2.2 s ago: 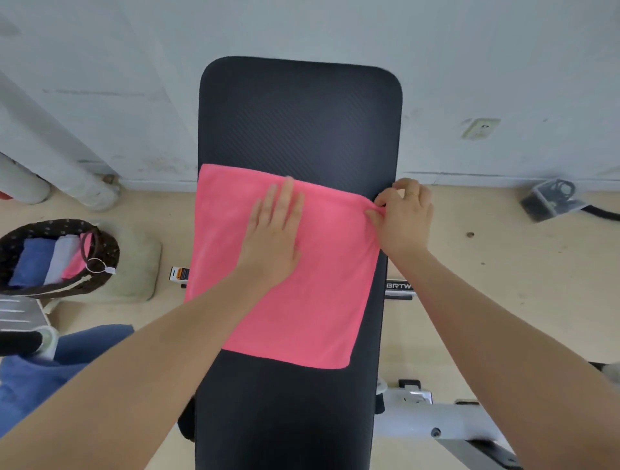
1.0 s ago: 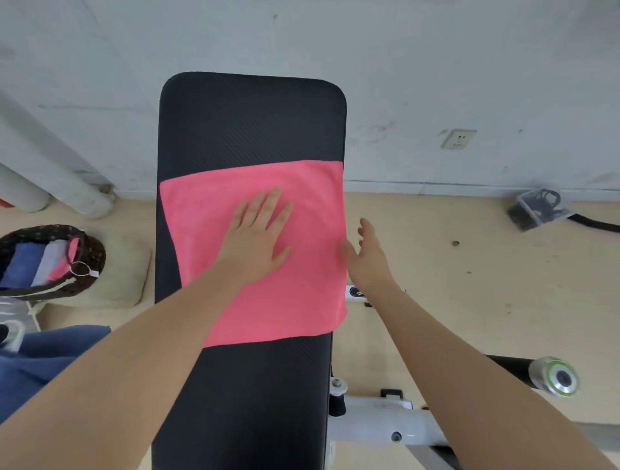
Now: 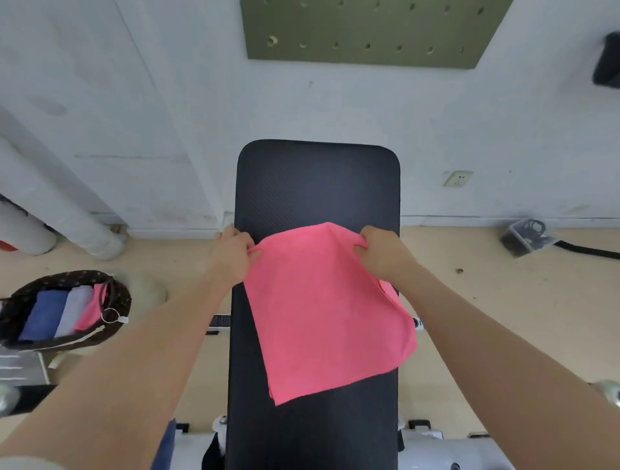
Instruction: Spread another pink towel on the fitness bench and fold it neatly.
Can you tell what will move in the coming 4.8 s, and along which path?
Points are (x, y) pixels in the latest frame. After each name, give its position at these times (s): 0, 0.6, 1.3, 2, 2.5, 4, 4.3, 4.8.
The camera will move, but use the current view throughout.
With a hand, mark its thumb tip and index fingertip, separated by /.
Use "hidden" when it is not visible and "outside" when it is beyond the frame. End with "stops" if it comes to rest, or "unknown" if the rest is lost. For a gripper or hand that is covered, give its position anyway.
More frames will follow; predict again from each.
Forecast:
pink towel: (325, 310) (259, 292) outside outside (261, 391) (323, 296) stops
left hand: (258, 245)/(250, 247) (267, 199)/(283, 193) (254, 204)/(255, 197) (244, 227)/(236, 267) (201, 320)/(181, 345) (316, 324)/(314, 278) (301, 347)/(281, 327) (294, 360)/(288, 366)
right hand: (361, 244)/(368, 249) (309, 194)/(316, 192) (233, 239)/(256, 228) (220, 256)/(307, 306) (363, 345)/(381, 359) (343, 341)/(345, 304) (355, 393)/(367, 363) (383, 391)/(375, 370)

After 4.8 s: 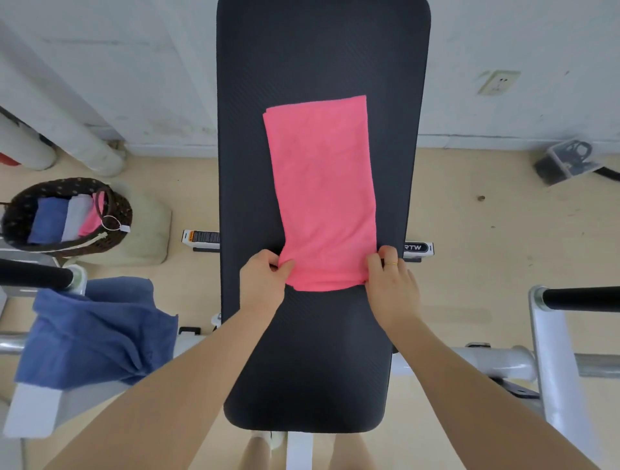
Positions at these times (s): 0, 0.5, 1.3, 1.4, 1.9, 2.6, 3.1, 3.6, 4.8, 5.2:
pink towel: (324, 196) (323, 213) (326, 236) (326, 233) (325, 222) (324, 223) (326, 224) (324, 232) (317, 213) (316, 220)
left hand: (289, 258)/(282, 263) (308, 280)/(303, 279) (305, 269)/(300, 269) (305, 242)/(300, 247) (289, 195)/(282, 212) (319, 248)/(314, 205) (282, 283)/(305, 223) (297, 242)/(295, 230) (316, 231)/(305, 184) (320, 232)/(311, 185)
right hand: (383, 294)/(376, 272) (361, 297)/(355, 285) (364, 244)/(366, 244) (362, 226)/(364, 224) (366, 182)/(371, 192) (317, 251)/(327, 208) (356, 269)/(348, 228) (343, 262)/(356, 239) (308, 230)/(330, 192) (323, 230)/(323, 194)

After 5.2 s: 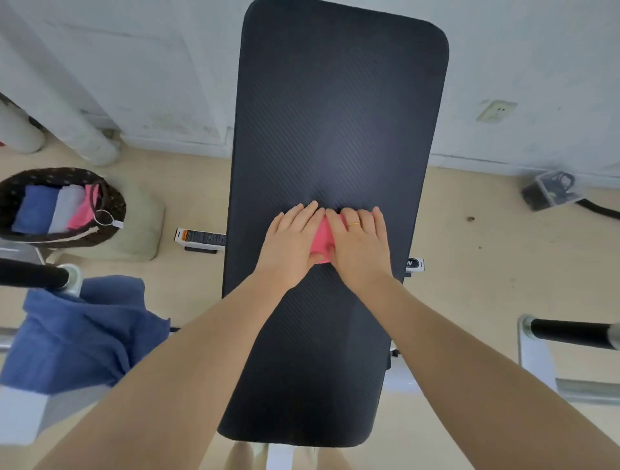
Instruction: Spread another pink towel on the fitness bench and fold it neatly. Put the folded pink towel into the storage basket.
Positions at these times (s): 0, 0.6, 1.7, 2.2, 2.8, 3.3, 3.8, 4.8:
pink towel: (325, 237) (278, 249) outside outside (34, 204) stops
left hand: (328, 249)/(321, 202) (261, 268)/(201, 213) unknown
right hand: (330, 247)/(332, 211) (277, 278)/(305, 248) outside outside (38, 200)/(40, 202) (44, 200)/(70, 187) outside outside/(10, 356)

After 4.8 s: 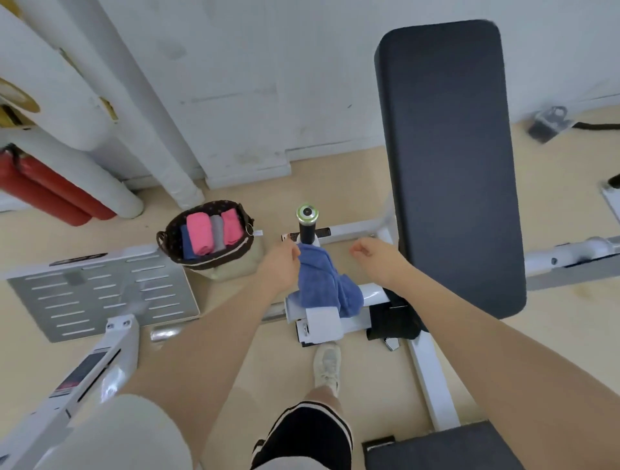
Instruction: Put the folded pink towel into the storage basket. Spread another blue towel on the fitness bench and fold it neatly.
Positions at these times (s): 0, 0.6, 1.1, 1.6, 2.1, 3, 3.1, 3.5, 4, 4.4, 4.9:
long blue towel: (325, 283) (319, 295) (382, 219) (503, 181) (498, 178) (543, 160) (539, 160) (530, 143) (479, 166) (457, 154) (445, 156)
left hand: (291, 254)/(294, 255) (301, 257)/(296, 259) (395, 175)/(392, 193) (504, 186)/(505, 184) (574, 119)/(563, 129) (544, 102)/(555, 97) (553, 82)/(573, 74) (618, 37)/(585, 54) (434, 131)/(440, 136) (413, 72)/(418, 76) (429, 106)/(419, 85)
right hand: (357, 250)/(352, 253) (329, 262)/(334, 260) (431, 170)/(442, 175) (562, 72)/(588, 75) (566, 132)/(539, 115) outside/(597, 80) (613, 72)/(581, 108) (585, 46)/(575, 54) (545, 77)/(537, 81) (512, 60)/(517, 66) (468, 96)/(465, 75)

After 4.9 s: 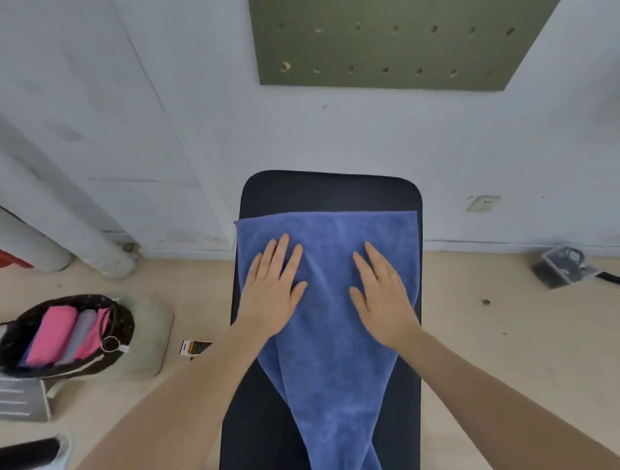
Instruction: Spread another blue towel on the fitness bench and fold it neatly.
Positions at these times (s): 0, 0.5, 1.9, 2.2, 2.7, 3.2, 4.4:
long blue towel: (329, 334) (329, 334) (327, 347) (320, 360) (320, 368) (318, 379) (326, 417)
left hand: (302, 278)/(295, 244) (306, 305)/(294, 260) outside outside outside outside/(309, 466) outside/(300, 467)
right hand: (352, 282)/(358, 247) (376, 294)/(373, 269) outside/(365, 462) outside outside outside outside

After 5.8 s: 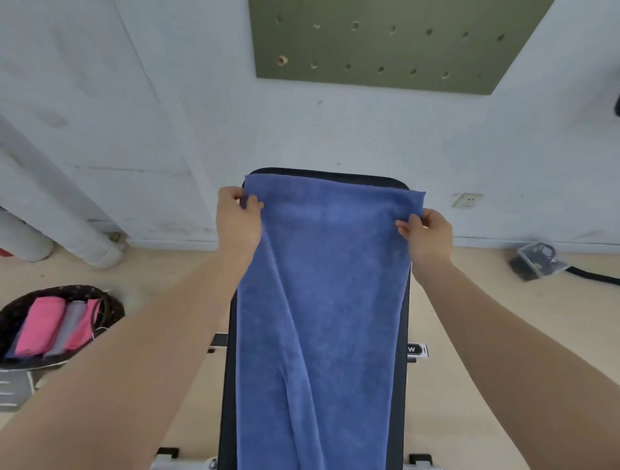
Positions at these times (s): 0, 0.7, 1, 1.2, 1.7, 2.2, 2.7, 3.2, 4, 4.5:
long blue towel: (325, 334) (319, 336) (319, 336) (319, 336) (317, 331) (313, 362) (314, 376) (327, 434) (318, 350) (318, 314)
left hand: (256, 198)/(250, 192) (288, 229)/(274, 190) (262, 328)/(249, 298) (240, 391)/(229, 370) outside outside outside outside (209, 325)/(220, 318) (234, 228)/(247, 232)
right hand: (411, 220)/(408, 214) (356, 243)/(386, 202) (338, 335)/(337, 296) (345, 410)/(327, 373) outside outside outside outside (453, 334)/(440, 327) (416, 235)/(411, 243)

